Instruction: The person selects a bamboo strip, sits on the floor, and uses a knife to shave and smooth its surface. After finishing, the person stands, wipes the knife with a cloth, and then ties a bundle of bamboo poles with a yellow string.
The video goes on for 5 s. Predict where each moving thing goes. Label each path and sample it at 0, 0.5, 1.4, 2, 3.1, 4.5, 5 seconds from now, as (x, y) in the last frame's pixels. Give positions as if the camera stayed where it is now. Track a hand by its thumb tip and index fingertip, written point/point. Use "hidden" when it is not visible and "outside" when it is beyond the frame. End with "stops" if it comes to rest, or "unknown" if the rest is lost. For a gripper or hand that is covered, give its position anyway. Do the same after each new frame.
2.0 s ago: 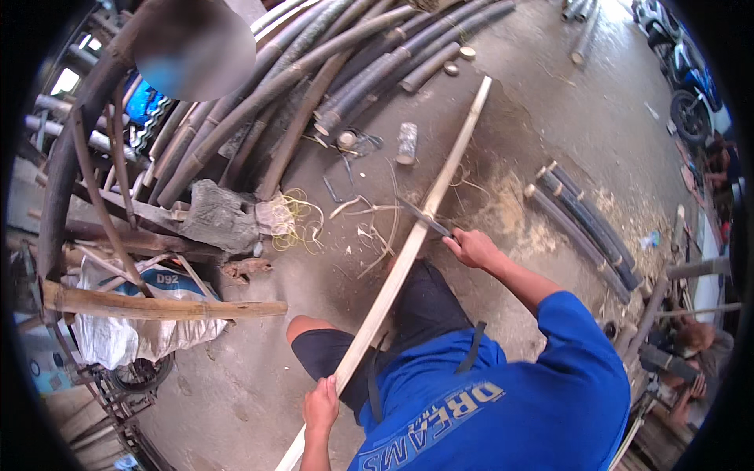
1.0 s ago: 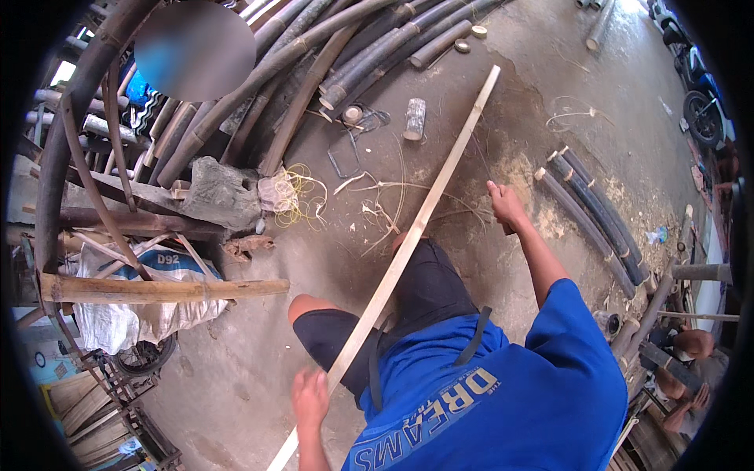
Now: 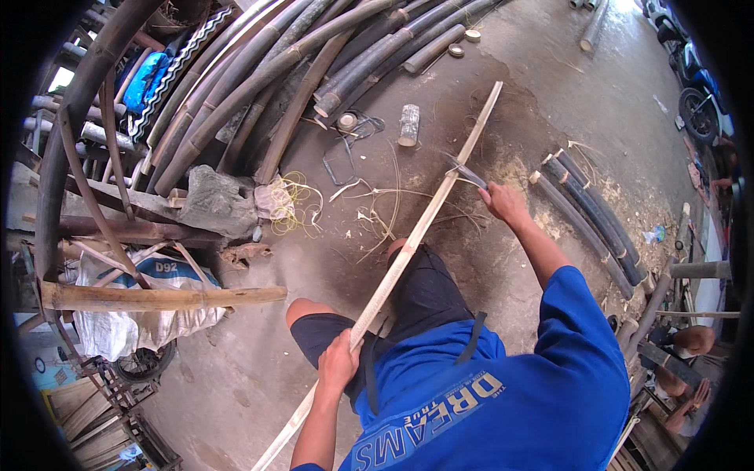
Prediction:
long flat bamboo strip: (395, 271) (393, 283) (396, 269) (388, 272) (386, 268) (384, 269) (385, 245)
large knife with wooden handle: (470, 177) (488, 188) (434, 231) (414, 271) (399, 269) (505, 150) (436, 180)
left hand: (359, 341)/(350, 333) (368, 336)/(363, 336) (359, 338)/(351, 346) (366, 325)/(361, 325) (353, 335)/(352, 324) (350, 332)/(353, 342) (361, 307)/(365, 321)
right hand: (480, 193)/(491, 194) (485, 192)/(491, 200) (451, 245)/(462, 242) (438, 269)/(449, 261) (429, 271)/(436, 264) (500, 160)/(506, 168) (441, 203)/(453, 198)

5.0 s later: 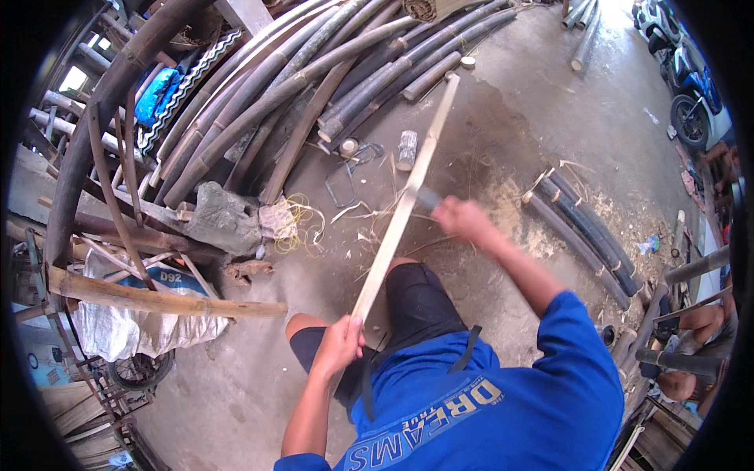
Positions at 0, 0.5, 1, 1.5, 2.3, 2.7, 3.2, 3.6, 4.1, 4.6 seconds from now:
long flat bamboo strip: (383, 259) (380, 270) (372, 275) (373, 269) (368, 294) (384, 316) (368, 290) (364, 252) (363, 248) (370, 253)
large knife with wooden handle: (431, 200) (383, 296) (439, 199) (415, 215) (395, 248) (492, 139) (503, 186) (396, 237) (391, 225) (393, 223)
left hand: (359, 316)/(363, 331) (353, 315)/(362, 331) (333, 356)/(344, 368) (326, 374)/(329, 384) (317, 392)/(320, 398) (303, 429)/(305, 432) (356, 342)/(342, 324) (353, 300)/(356, 303) (350, 312)/(348, 313) (346, 346)/(346, 342)
right hand: (435, 221)/(447, 217) (413, 300)/(426, 290) (447, 221)/(457, 220) (421, 243)/(433, 235) (420, 244)/(435, 238) (494, 154)/(505, 160) (502, 191)/(499, 197) (426, 253)/(434, 237) (414, 254)/(423, 241) (430, 231)/(434, 220)

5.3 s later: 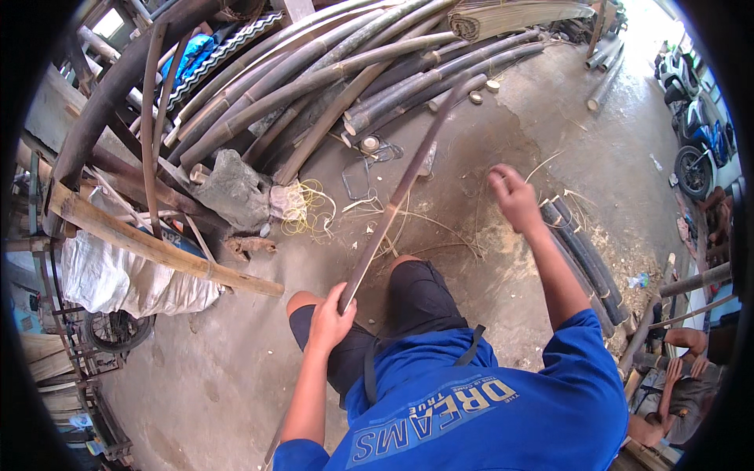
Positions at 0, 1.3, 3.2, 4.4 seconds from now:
long flat bamboo strip: (360, 271) (379, 233) (377, 253) (342, 302)
large knife with wooden handle: hidden (405, 176) (401, 240) (450, 241)
left hand: (352, 301)/(344, 286) (370, 258)/(371, 272) (361, 268)/(368, 283) (339, 305)/(335, 298)
right hand: (491, 180)/(494, 173) (436, 209)/(447, 198) (444, 242)/(450, 230) (454, 258)/(461, 240)

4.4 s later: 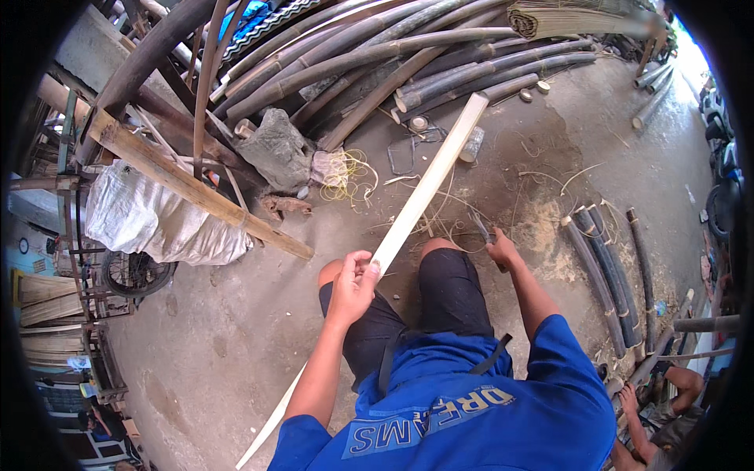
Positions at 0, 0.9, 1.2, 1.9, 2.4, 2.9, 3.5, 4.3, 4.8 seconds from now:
long flat bamboo strip: (379, 264) (413, 198) (443, 151) hidden hidden hidden hidden hidden hidden
large knife with wooden handle: (484, 231) (472, 212) stops
left hand: (376, 267)/(373, 259) (343, 246)/(351, 244) (339, 336)/(328, 333) (678, 66)/(554, 48) unknown
right hand: (488, 245)/(497, 229) (379, 235)/(362, 244) (477, 130)/(420, 178) unknown

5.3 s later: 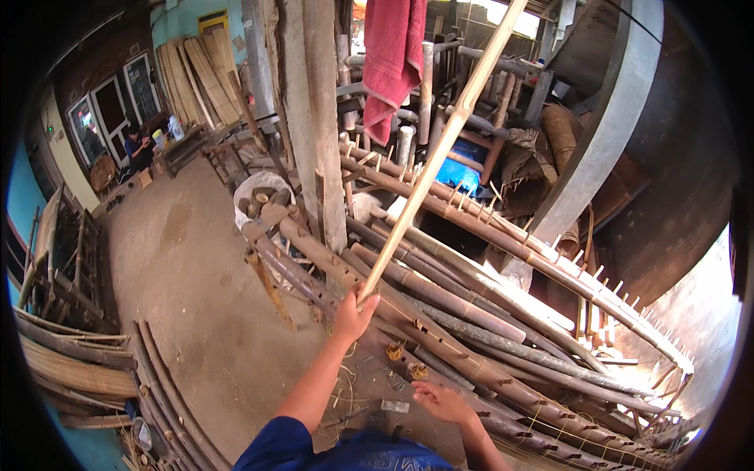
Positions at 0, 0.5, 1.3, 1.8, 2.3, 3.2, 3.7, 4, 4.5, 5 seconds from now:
long flat bamboo strip: (406, 218) (421, 197) hidden hidden hidden hidden hidden hidden hidden hidden
left hand: (379, 299)/(365, 284) (365, 240)/(352, 223) (506, 387)/(501, 364) (538, 425)/(533, 405) unknown
right hand: (416, 397)/(416, 384) (413, 389)/(414, 376) (453, 419)/(456, 412) (514, 447)/(515, 432) unknown

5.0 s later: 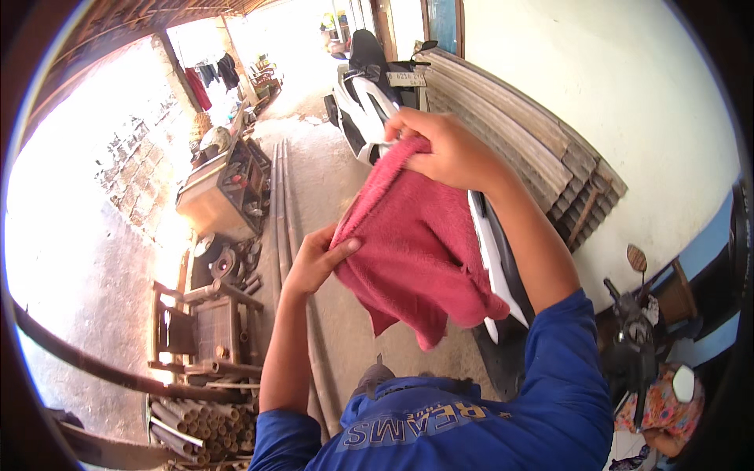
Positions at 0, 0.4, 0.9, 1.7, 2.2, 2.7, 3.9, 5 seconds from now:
red towel: (415, 241) (384, 135) (393, 88) (400, 99) (407, 103) stops
left hand: (360, 239)/(363, 228) (349, 109)/(354, 106) (355, 67)/(358, 65) (380, 90)/(382, 87) (376, 113)/(372, 109) (403, 196)/(402, 196) (515, 372)/(512, 369) (607, 461)/(605, 457)
right hand: (408, 160)/(394, 140) (421, 110)/(415, 100) (447, 64)/(448, 64) (428, 87)/(433, 87) (391, 232)/(386, 236) (362, 272)/(362, 277) (413, 464)/(411, 459) outside

